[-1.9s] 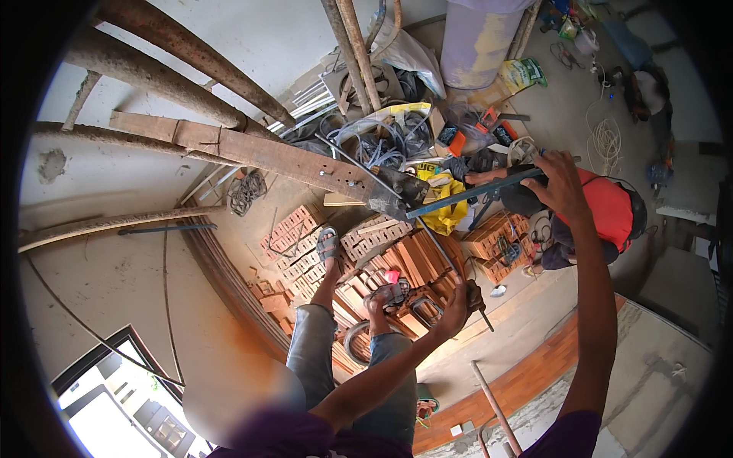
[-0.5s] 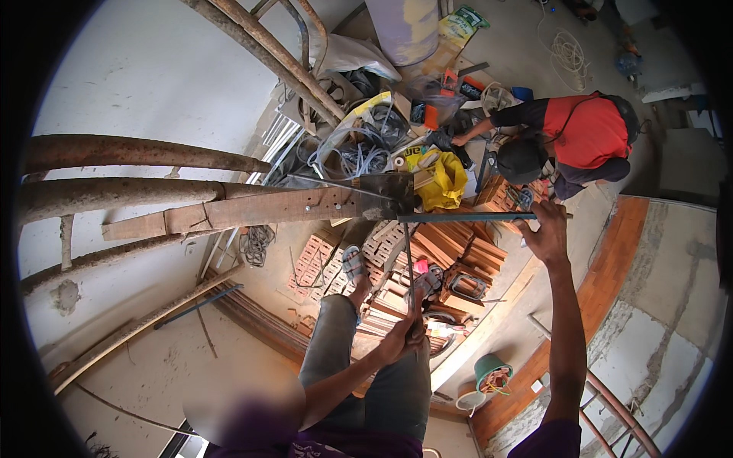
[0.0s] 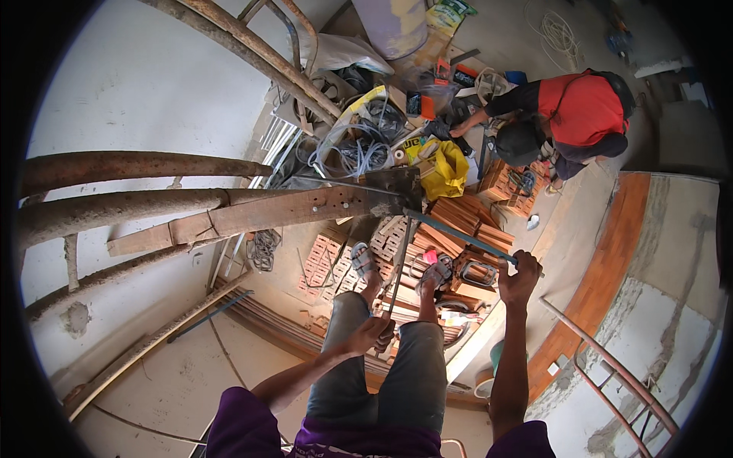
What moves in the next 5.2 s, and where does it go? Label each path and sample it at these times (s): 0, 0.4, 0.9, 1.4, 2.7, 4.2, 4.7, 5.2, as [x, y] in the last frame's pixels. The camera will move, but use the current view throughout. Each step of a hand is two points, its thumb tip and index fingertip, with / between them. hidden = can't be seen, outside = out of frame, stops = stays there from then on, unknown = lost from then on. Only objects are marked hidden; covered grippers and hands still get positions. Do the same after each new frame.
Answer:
steel rebar rod: [408, 223] [408, 223] [403, 226] [409, 207] [375, 184] stops
blue rebar bending lever: [464, 237] [464, 234] [447, 248] [463, 242] [435, 245] [500, 177] [507, 153] [502, 136]
left hand: [387, 313]/[380, 335] [390, 309]/[384, 332] [375, 309]/[365, 331] [384, 314]/[391, 332] [338, 253]/[345, 258] [353, 251]/[357, 260] [349, 252]/[358, 252] [337, 259]/[349, 256]
right hand: [499, 257]/[513, 261] [503, 252]/[517, 256] [483, 272]/[494, 277] [440, 278]/[446, 281] [497, 205]/[504, 202] [508, 237]/[516, 245] [535, 186]/[535, 188] [535, 163]/[536, 172]

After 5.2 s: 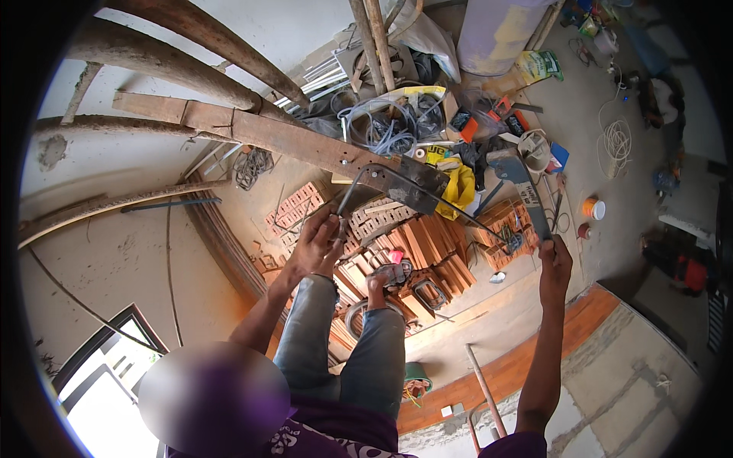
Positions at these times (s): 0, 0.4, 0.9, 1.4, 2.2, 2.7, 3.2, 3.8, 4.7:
blue rebar bending lever: [531, 204] [516, 220] [509, 208] [495, 170] [486, 159] [473, 156] [470, 152] [471, 153] [478, 155]
left hand: [334, 220]/[344, 224] [349, 228]/[357, 241] [352, 220]/[361, 237] [355, 220]/[362, 241] [356, 219]/[362, 235] [356, 218]/[358, 236] [356, 218]/[359, 236] [356, 219]/[359, 236] [361, 222]/[366, 239]
right hand: [545, 242]/[539, 249] [537, 249]/[533, 259] [545, 224]/[559, 222] [526, 164]/[538, 143] [519, 148]/[529, 123] [510, 135]/[518, 106] [505, 131]/[510, 101] [511, 129]/[510, 102] [511, 135]/[514, 106]

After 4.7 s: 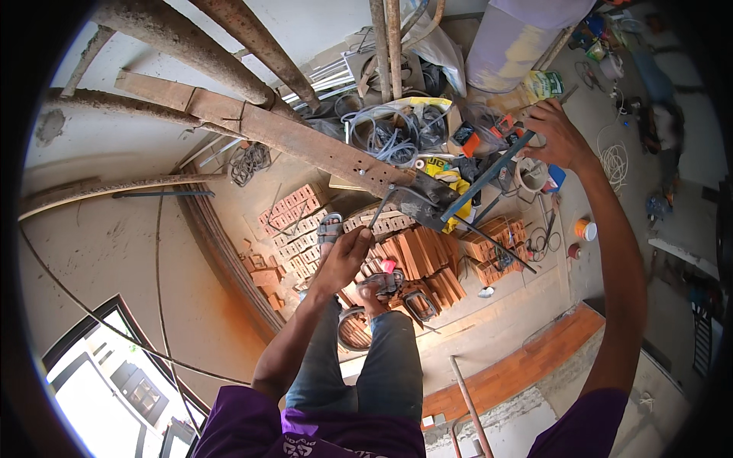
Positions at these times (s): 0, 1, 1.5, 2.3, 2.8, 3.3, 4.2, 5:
blue rebar bending lever: [489, 174] [501, 192] [499, 206] [500, 201] [500, 211] [496, 231] [506, 207] [500, 207]
left hand: [368, 231]/[369, 248] [365, 214]/[359, 226] [359, 215]/[355, 223] [363, 215]/[357, 226] [360, 217]/[353, 225] [363, 215]/[356, 227] [359, 228]/[356, 249] [360, 226]/[360, 246]
right hand: [524, 157]/[530, 129] [533, 191]/[546, 166] [529, 209]/[547, 188] [530, 202]/[544, 184] [528, 214]/[544, 196] [526, 244]/[543, 238] [546, 208]/[562, 195] [545, 213]/[560, 201]

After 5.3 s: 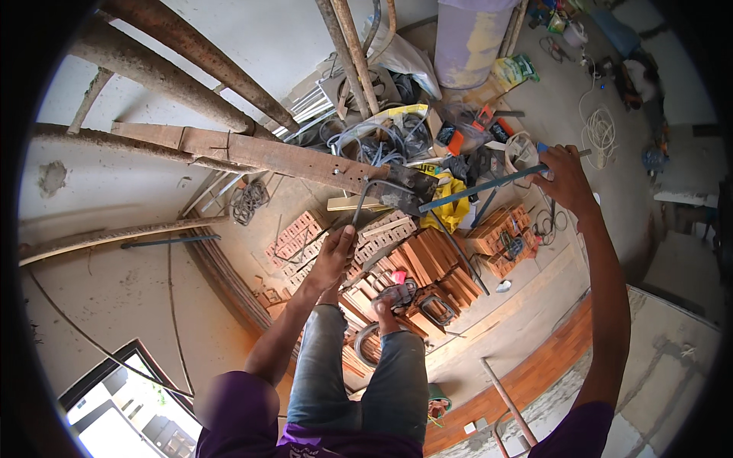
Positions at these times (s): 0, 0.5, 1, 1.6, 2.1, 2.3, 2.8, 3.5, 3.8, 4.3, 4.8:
steel rebar rod: [402, 189] [405, 191] [407, 192] [412, 194] [405, 199] [399, 199] [404, 197] [404, 196] [372, 179] [351, 185] [355, 180]
blue rebar bending lever: [486, 187] [484, 195] [483, 208] [467, 245] [441, 265] [432, 266] [445, 262] [417, 286] [489, 299] [430, 212] [460, 192]
left hand: [351, 227]/[354, 246] [350, 226]/[352, 246] [346, 217]/[345, 236] [346, 218]/[345, 236] [343, 222]/[341, 241] [341, 221]/[338, 240] [340, 219]/[343, 237] [340, 229]/[350, 247] [329, 256]/[346, 267] [363, 237]/[382, 246] [353, 220]/[369, 226]
right hand: [531, 179]/[544, 164] [532, 191]/[545, 176] [529, 214]/[544, 205] [500, 276]/[512, 280] [463, 300]/[475, 310] [455, 300]/[465, 315] [468, 292]/[478, 307] [381, 309]/[385, 303] [411, 310]/[410, 302] [477, 233]/[473, 222] [480, 220]/[484, 214]

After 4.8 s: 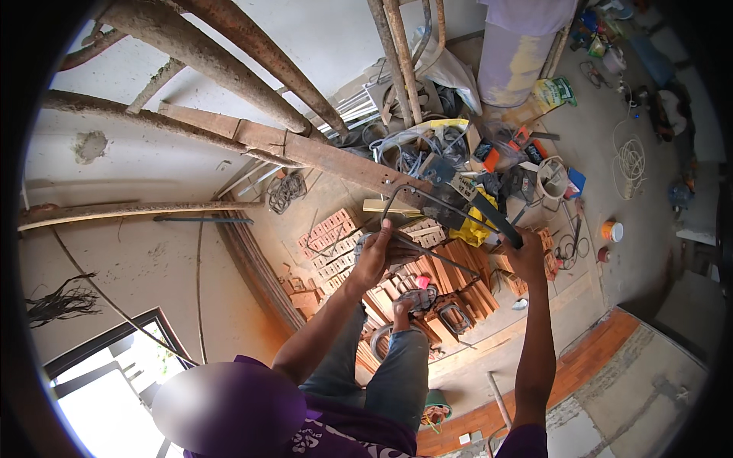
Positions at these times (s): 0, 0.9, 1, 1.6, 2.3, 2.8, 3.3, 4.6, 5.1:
blue rebar bending lever: [488, 211] [480, 201] [482, 191] [522, 206] [499, 182] [500, 182] [501, 187] [507, 195] [497, 178]
left hand: [391, 226]/[404, 232] [383, 199]/[390, 209] [384, 198]/[391, 208] [383, 197]/[392, 206] [383, 197]/[387, 207] [381, 196]/[388, 206] [382, 194]/[390, 207] [374, 201]/[384, 217] [370, 211]/[380, 219]
right hand: [503, 238]/[507, 233] [494, 231]/[500, 232] [501, 234]/[505, 238] [558, 209]/[569, 206] [527, 168]/[535, 146] [529, 168]/[536, 146] [532, 172]/[536, 151] [540, 187]/[547, 168] [528, 163]/[534, 136]

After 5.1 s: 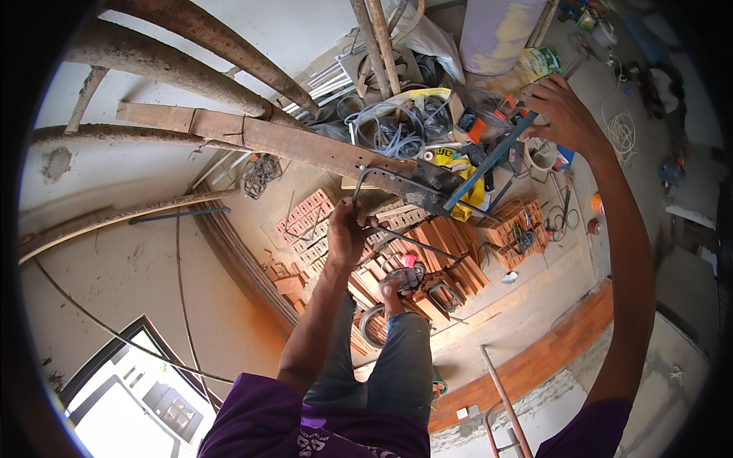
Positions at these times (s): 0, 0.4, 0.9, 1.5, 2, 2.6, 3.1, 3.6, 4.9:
blue rebar bending lever: [495, 157] [495, 158] [489, 157] [498, 155] [491, 157] [496, 163] [499, 153] [503, 157] [510, 181]
left hand: [349, 197]/[360, 206] [352, 185]/[361, 202] [358, 179]/[366, 195] [365, 177]/[376, 195] [362, 178]/[367, 199] [357, 182]/[361, 204] [363, 178]/[360, 203] [358, 179]/[353, 205] [357, 181]/[361, 204]
right hand: [531, 141]/[538, 110] [526, 144]/[535, 111] [519, 141]/[530, 111] [521, 145]/[524, 106] [523, 134]/[528, 103] [527, 144]/[534, 111] [529, 136]/[533, 109] [533, 137]/[536, 109] [545, 172]/[557, 148]

